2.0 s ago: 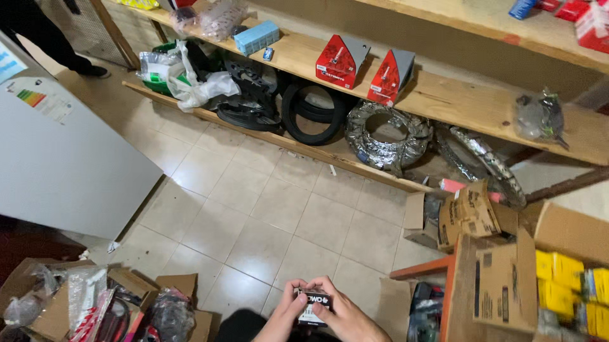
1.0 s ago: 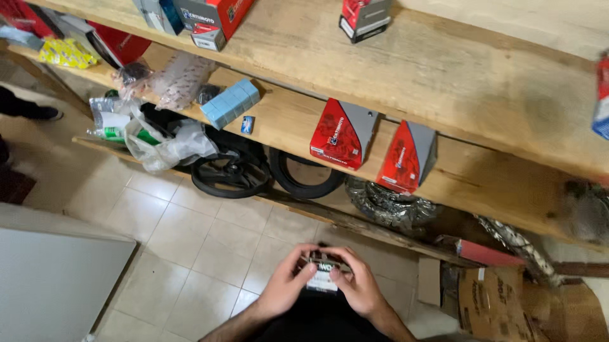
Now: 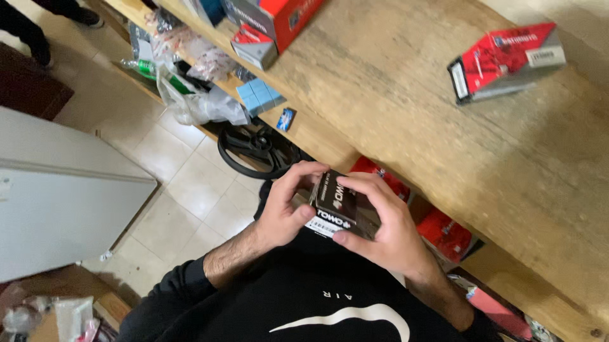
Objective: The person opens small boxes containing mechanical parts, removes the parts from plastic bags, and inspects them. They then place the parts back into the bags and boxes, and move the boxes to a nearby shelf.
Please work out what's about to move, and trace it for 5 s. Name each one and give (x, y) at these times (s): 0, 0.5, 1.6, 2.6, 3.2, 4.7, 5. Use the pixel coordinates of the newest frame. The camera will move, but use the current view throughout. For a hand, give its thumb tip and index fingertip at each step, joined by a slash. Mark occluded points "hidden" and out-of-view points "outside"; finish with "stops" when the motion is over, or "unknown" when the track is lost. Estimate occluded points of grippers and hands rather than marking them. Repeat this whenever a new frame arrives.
small black TOWO box: (338, 204) (293, 63) (308, 29) hidden hidden hidden hidden
left hand: (312, 217)/(330, 167) (271, 116)/(278, 97) (325, 141)/(344, 128) (289, 204)/(287, 195) (268, 307)/(282, 296) outside outside
right hand: (326, 241)/(334, 180) (286, 98)/(303, 55) (357, 126)/(366, 113) (274, 286)/(273, 284) (188, 319)/(221, 316) outside outside

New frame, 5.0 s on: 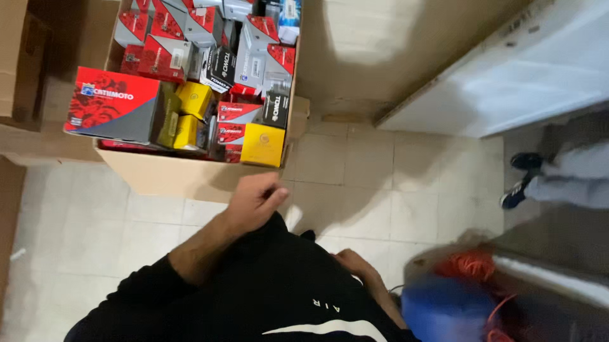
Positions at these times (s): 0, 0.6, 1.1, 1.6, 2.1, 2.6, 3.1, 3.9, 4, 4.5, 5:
small black TOWO box: (218, 68) (218, 68) (218, 68) (223, 53) (271, 32) (262, 74) (254, 82) (240, 66) (237, 60) (235, 55) (246, 61)
small clear plastic bag: hidden hidden hidden hidden hidden hidden hidden (243, 66) (244, 62) (244, 53) (254, 61)
left hand: (286, 189)/(278, 197) (282, 125)/(267, 113) (246, 94)/(211, 72) (240, 70)/(206, 50) (288, 37)/(262, 30) (269, 90)/(241, 65) (255, 90)/(240, 108) (251, 87)/(234, 83) (257, 81)/(233, 70) (260, 63)/(232, 60) (270, 64)/(236, 57)
right hand: (331, 255)/(338, 265) (327, 154)/(329, 153) (285, 85)/(301, 74) (286, 22)/(283, 25) (272, 2)/(242, 44) (275, 69)/(242, 74) (279, 78)/(241, 69) (266, 88)/(242, 23) (264, 84)/(237, 19) (247, 28)/(231, 41) (253, 52)/(235, 48)

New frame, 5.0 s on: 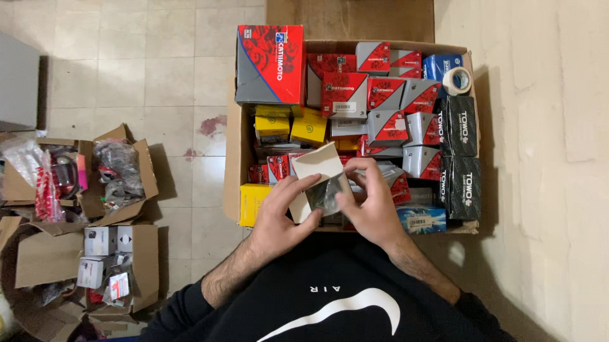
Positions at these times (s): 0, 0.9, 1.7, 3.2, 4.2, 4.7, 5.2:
small black TOWO box: (323, 188) (293, 184) (262, 139) stops
small clear plastic bag: (325, 196) (315, 194) (346, 200) (316, 189) (299, 166) (308, 164) (308, 164)
black starter relay with wires: hidden (309, 198) (341, 203) (314, 190) (364, 168) (307, 208) (292, 198)
left hand: (323, 214)/(322, 178) (299, 213)/(291, 174) (277, 176)/(260, 162) (292, 192)/(308, 182) (296, 190)/(278, 171) (310, 217)/(307, 191) (290, 210)/(300, 188)
right hand: (334, 194)/(344, 171) (325, 190)/(325, 191) (359, 170)/(360, 166) (308, 209)/(313, 177) (381, 160)/(367, 145) (328, 180)/(321, 188) (313, 200)/(312, 187)

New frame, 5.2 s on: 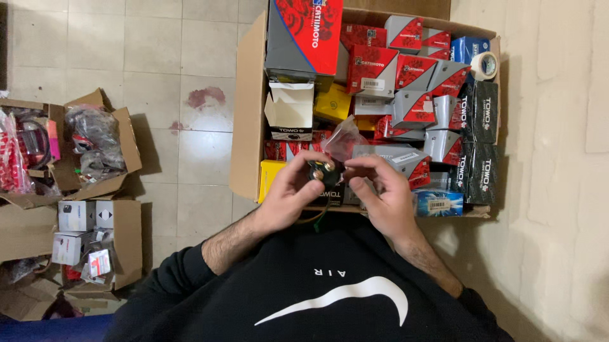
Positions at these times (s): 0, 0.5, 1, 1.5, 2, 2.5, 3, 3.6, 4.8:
black starter relay with wires: (324, 173) (319, 178) (313, 173) (300, 155) (318, 175) stops
left hand: (325, 186)/(332, 163) (314, 177)/(330, 163) (320, 182)/(320, 152) (299, 154)/(305, 132) (320, 176)/(334, 163) (316, 177)/(334, 166) (316, 179)/(330, 165) (319, 180)/(329, 163) (314, 175)/(334, 161)
right hand: (349, 176)/(345, 163) (330, 177)/(333, 175) (376, 156)/(340, 156) (320, 195)/(329, 183) (335, 181)/(338, 182) (342, 186)/(341, 177) (339, 181)/(338, 172) (337, 186)/(339, 176) (338, 185)/(340, 181)

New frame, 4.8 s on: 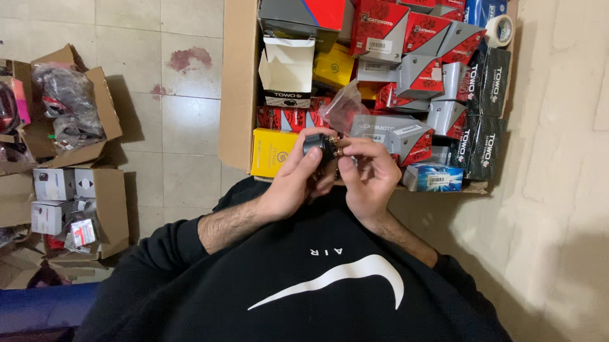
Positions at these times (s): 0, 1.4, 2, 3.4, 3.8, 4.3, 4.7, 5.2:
black starter relay with wires: (320, 148) (321, 145) (324, 147) (329, 160) stops
left hand: (314, 146)/(336, 132) (319, 152)/(335, 128) (323, 153)/(338, 130) (334, 172)/(338, 142) (334, 168)/(340, 140) (329, 162)/(340, 138) (321, 163)/(341, 140) (323, 161)/(343, 140)
right hand: (340, 157)/(342, 153) (329, 161)/(341, 159) (333, 161)/(348, 149) (342, 153)/(341, 147) (346, 160)/(347, 137) (340, 164)/(340, 147) (329, 166)/(344, 133) (332, 166)/(340, 144)

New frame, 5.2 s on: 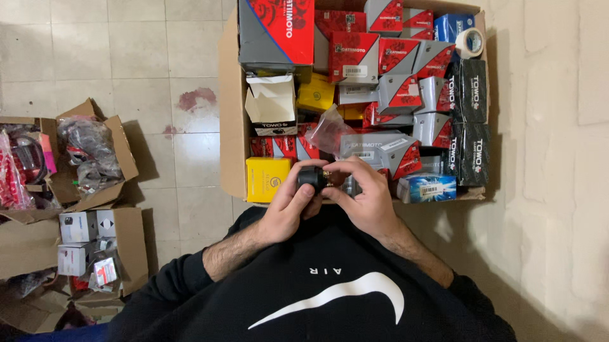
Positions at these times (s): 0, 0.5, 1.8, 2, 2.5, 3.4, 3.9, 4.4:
small clear plastic bag: (328, 130) (328, 130) (328, 130) (328, 130) (328, 130) (335, 132) (326, 142) (317, 184)
black starter relay with wires: (312, 179) (315, 183) (316, 165) (325, 181) (328, 192) (377, 156) (376, 174) (351, 180)
left hand: (309, 183)/(328, 162) (319, 194)/(324, 164) (323, 184)/(311, 144) (329, 201)/(328, 158) (324, 212)/(333, 172) (325, 155)/(319, 119) (301, 141)/(293, 117) (305, 189)/(304, 173)
right hand: (317, 187)/(322, 166) (326, 176)/(324, 174) (326, 200)/(331, 200) (342, 193)/(346, 191) (337, 173)/(339, 173) (377, 163)/(371, 140) (371, 190)/(372, 156) (349, 203)/(354, 168)

